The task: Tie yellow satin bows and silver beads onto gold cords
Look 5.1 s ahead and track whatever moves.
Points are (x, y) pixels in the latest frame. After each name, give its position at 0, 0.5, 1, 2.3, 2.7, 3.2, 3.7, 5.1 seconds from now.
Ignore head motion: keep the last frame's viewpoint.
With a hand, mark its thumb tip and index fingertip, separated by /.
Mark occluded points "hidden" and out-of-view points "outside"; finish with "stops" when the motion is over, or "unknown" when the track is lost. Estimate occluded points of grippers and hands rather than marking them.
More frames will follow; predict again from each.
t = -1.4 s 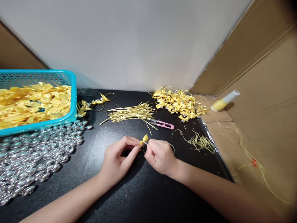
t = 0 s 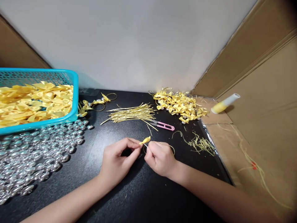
yellow satin bow with gold cord and silver bead: (145, 141) (145, 141) (144, 139) (143, 140) (145, 132) hidden (129, 9) (157, 71)
left hand: (138, 148)/(139, 152) (139, 148)/(140, 152) (137, 146)/(138, 149) (137, 144)/(139, 145) (137, 135)/(141, 135) unknown
right hand: (150, 148)/(153, 160) (149, 147)/(151, 159) (147, 150)/(150, 158) (144, 145)/(148, 145) (141, 136)/(147, 139) unknown

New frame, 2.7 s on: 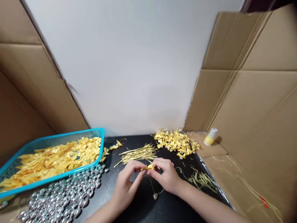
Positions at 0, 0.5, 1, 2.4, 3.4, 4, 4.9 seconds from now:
yellow satin bow with gold cord and silver bead: (149, 167) (144, 115) (139, 120) (152, 129) (155, 136) (155, 138) (158, 156)
left hand: (143, 170)/(146, 170) (136, 118)/(140, 119) (135, 121)/(138, 121) (149, 130)/(152, 128) (156, 138)/(157, 138) (156, 140)/(157, 141) (155, 155)/(158, 155)
right hand: (146, 171)/(151, 174) (153, 112)/(144, 118) (137, 115)/(134, 120) (152, 108)/(154, 107) (156, 108)/(158, 105) (159, 108)/(161, 106) (173, 107)/(177, 106)

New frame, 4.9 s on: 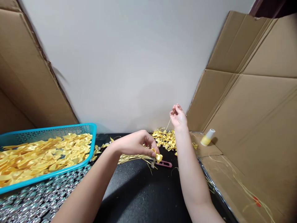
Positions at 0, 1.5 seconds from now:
yellow satin bow with gold cord and silver bead: (158, 157) (150, 151)
left hand: (156, 155)/(159, 156) (151, 149)/(149, 151)
right hand: (173, 105)/(178, 105) (174, 107)/(174, 111)

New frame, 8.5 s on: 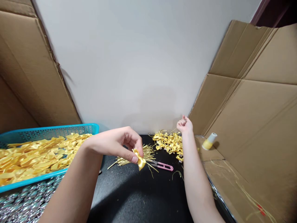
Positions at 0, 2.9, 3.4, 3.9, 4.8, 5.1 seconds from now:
yellow satin bow with gold cord and silver bead: (140, 160) hidden hidden hidden outside outside

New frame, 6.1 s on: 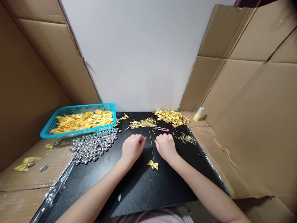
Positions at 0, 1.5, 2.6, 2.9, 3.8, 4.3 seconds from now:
left hand: (145, 139)/(144, 144) (150, 145)/(149, 145) (149, 145)/(148, 144) (153, 162)/(152, 161) (154, 165)/(151, 163) (154, 166)/(151, 165)
right hand: (156, 140)/(156, 143) (152, 143)/(155, 142) (151, 144)/(151, 145) (151, 148)/(154, 150) (158, 160)/(159, 164) (158, 156)/(159, 160)

